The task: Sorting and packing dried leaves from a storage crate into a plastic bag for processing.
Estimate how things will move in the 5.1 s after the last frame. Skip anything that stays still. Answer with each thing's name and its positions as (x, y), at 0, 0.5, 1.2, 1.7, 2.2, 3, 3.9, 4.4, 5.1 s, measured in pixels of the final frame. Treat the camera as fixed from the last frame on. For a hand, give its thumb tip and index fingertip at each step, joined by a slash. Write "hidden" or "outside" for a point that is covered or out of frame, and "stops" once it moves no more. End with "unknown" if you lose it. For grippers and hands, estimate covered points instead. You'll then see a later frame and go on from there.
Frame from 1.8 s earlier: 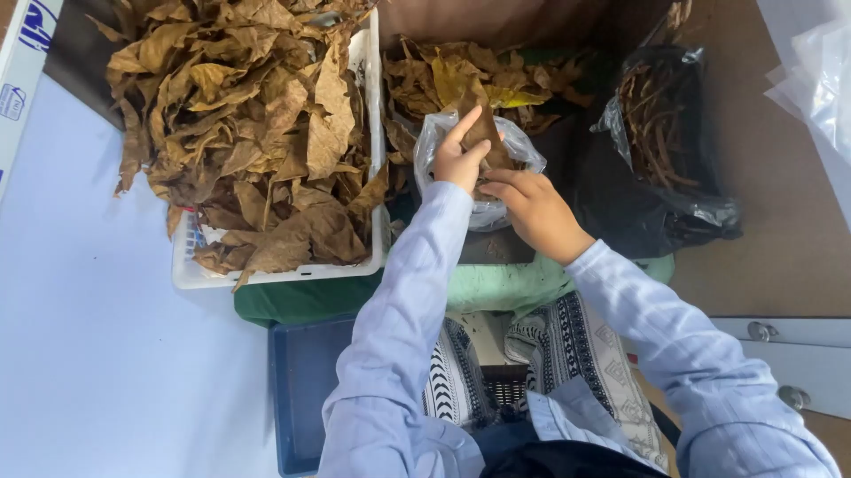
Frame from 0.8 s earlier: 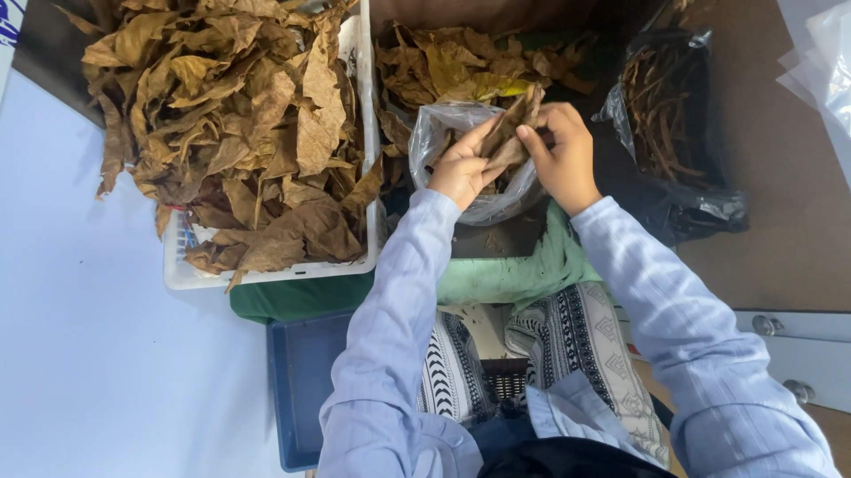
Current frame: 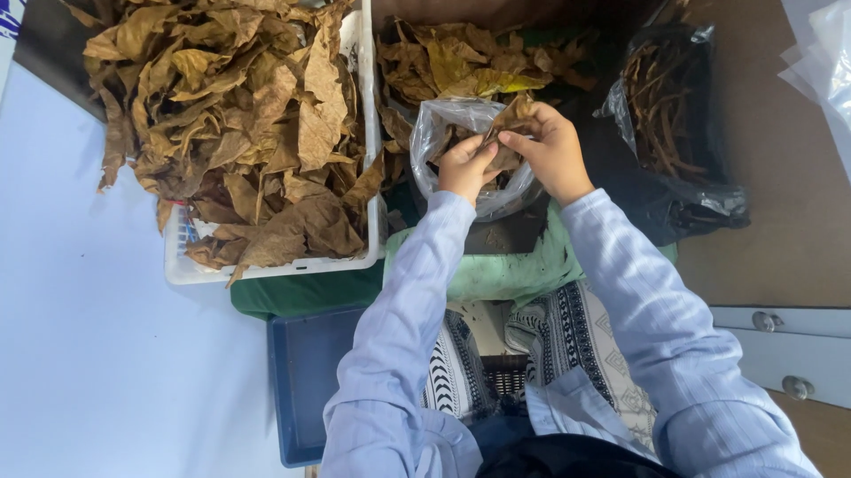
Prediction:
brown dried leaf: (509, 130) (498, 159) (498, 151) (490, 155) (490, 166) (511, 148) hidden hidden hidden
left hand: (498, 142)/(492, 133) (493, 145)/(491, 146) (496, 147)/(491, 143) (488, 154)/(489, 135) (485, 162)/(484, 148) (432, 239)/(419, 225) (459, 248)/(420, 223) stops
right hand: (494, 134)/(505, 112) (513, 140)/(497, 130) (501, 157)/(501, 138) (510, 159)/(496, 133) (493, 165)/(494, 162) (519, 153)/(521, 148) (506, 153)/(506, 154) (486, 143)/(485, 129) (403, 113)/(404, 123)

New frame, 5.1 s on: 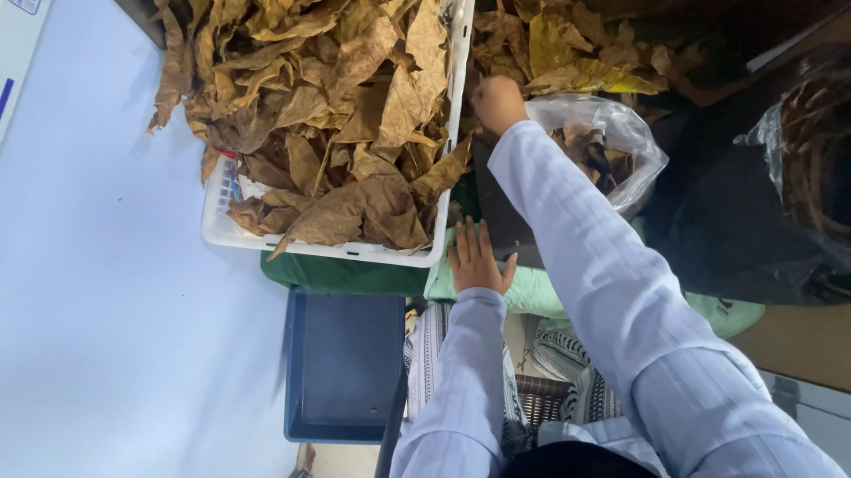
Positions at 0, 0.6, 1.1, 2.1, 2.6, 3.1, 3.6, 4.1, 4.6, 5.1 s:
golden dried leaf: (472, 96) (575, 78) (639, 92) (632, 87) (612, 118) (608, 100) (604, 97) (595, 116) (597, 109) (603, 106)
left hand: (515, 254)/(482, 221) (509, 252)/(478, 221) (509, 253)/(478, 221) (579, 129)/(551, 98) (593, 93)/(597, 87) (608, 108)/(602, 96) (599, 122)/(583, 109) (593, 104)/(588, 106) (599, 113)/(588, 98) (606, 120)/(591, 100)
right hand: (481, 96)/(478, 107) (592, 104)/(574, 54) (630, 92)/(624, 84) (618, 98)/(615, 86) (632, 107)/(614, 105) (643, 95)/(615, 68) (612, 94)/(616, 82) (615, 106)/(606, 101) (613, 107)/(605, 102) (611, 117)/(617, 104)

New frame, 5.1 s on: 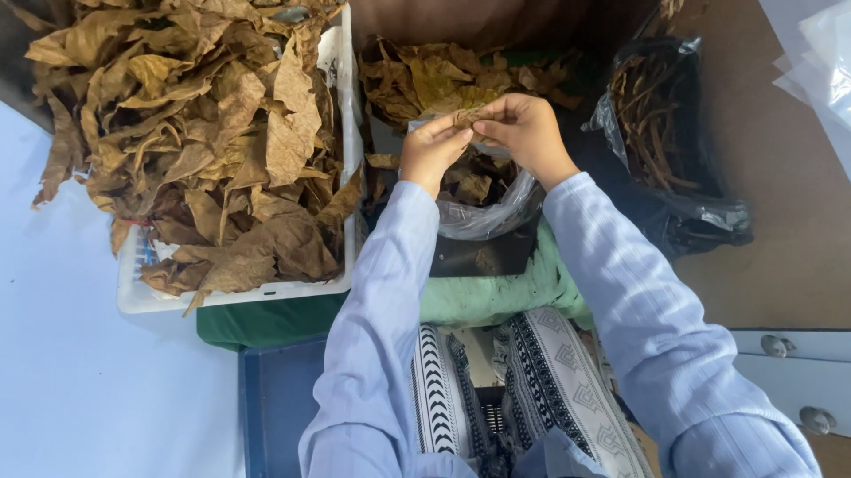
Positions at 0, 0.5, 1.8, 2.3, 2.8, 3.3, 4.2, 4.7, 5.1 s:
brown dried leaf with pointed stem: hidden hidden hidden hidden hidden hidden (484, 19) (489, 122) (476, 203)
left hand: (475, 130)/(462, 116) (453, 219)/(451, 216) (470, 220)/(476, 226) (451, 261)/(411, 233) (449, 260)/(418, 233) (449, 257)/(420, 236) (446, 257)/(420, 235) (439, 277)/(432, 265) (465, 174)/(460, 156)
right hand: (475, 126)/(478, 115) (489, 188)/(487, 187) (460, 214)/(443, 182) (480, 145)/(467, 138) (414, 62)/(398, 70) (418, 79)/(417, 70) (491, 20)/(502, 29) (501, 108)/(503, 104) (475, 181)/(466, 188)

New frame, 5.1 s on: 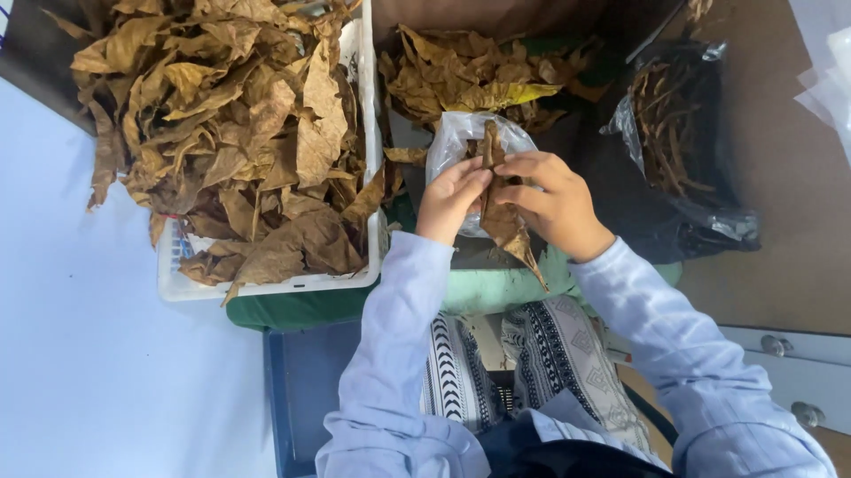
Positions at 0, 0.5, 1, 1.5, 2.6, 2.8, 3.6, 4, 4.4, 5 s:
brown dried leaf with pointed stem: (501, 206) (494, 200) (502, 189) (500, 201) (515, 186) (520, 176) (525, 185) (517, 183) (488, 188) (531, 174)
left hand: (490, 176)/(486, 157) (482, 168)/(475, 152) (497, 172)/(490, 155) (492, 168)/(480, 152) (514, 210)/(508, 180) (509, 201)/(492, 181) (512, 206)/(504, 208) (509, 201)/(492, 191) (494, 189)/(496, 190) (451, 194)/(468, 183)
right hand: (502, 187)/(493, 194) (503, 191)/(499, 187) (512, 179)/(508, 182) (511, 200)/(497, 202) (508, 176)/(520, 180) (535, 148)/(529, 164) (540, 148)/(531, 139) (530, 152)/(527, 127) (496, 193)/(487, 190) (525, 177)/(523, 166)

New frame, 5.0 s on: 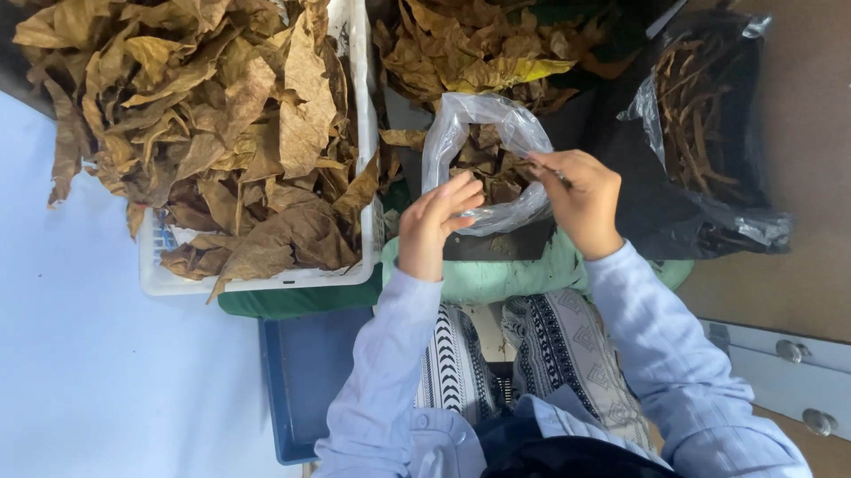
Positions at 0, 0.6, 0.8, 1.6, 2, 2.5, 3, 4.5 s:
broad yellow-tan dried leaf: hidden hidden hidden hidden hidden (438, 31) (434, 26) (493, 2)
left hand: (450, 189)/(469, 174) (440, 238)/(415, 225) (440, 236)/(417, 223) (437, 235)/(412, 225) (439, 234)/(414, 223) (439, 232)/(415, 220) (441, 229)/(417, 218) (437, 248)/(421, 236)
right hand: (532, 168)/(530, 156) (477, 161)/(472, 153) (469, 164)/(465, 162) (467, 171)/(468, 173) (488, 155)/(466, 151) (496, 17)/(481, 24) (462, 40)/(459, 41) (557, 88)/(541, 60)

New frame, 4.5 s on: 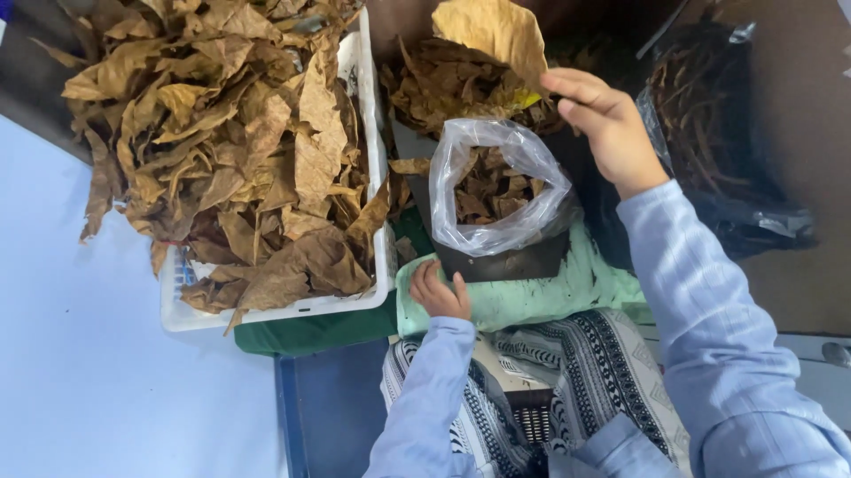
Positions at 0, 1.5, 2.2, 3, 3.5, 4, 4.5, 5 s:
broad yellow-tan dried leaf: (495, 33) (520, 150) (511, 163) (500, 182) (502, 176) (512, 179) (515, 185) (508, 178)
left hand: (454, 274)/(438, 263) (506, 177)/(502, 145) (498, 175)/(492, 171) (491, 168)/(494, 167) (501, 176)/(488, 159) (505, 185)/(498, 157) (499, 169)/(502, 168) (504, 184)/(494, 166)
right hand: (562, 106)/(544, 82) (526, 168)/(537, 177) (517, 158)/(532, 154) (509, 168)/(490, 165) (529, 164)/(508, 140) (517, 175)/(506, 163) (525, 184)/(512, 172) (517, 183)/(508, 168)

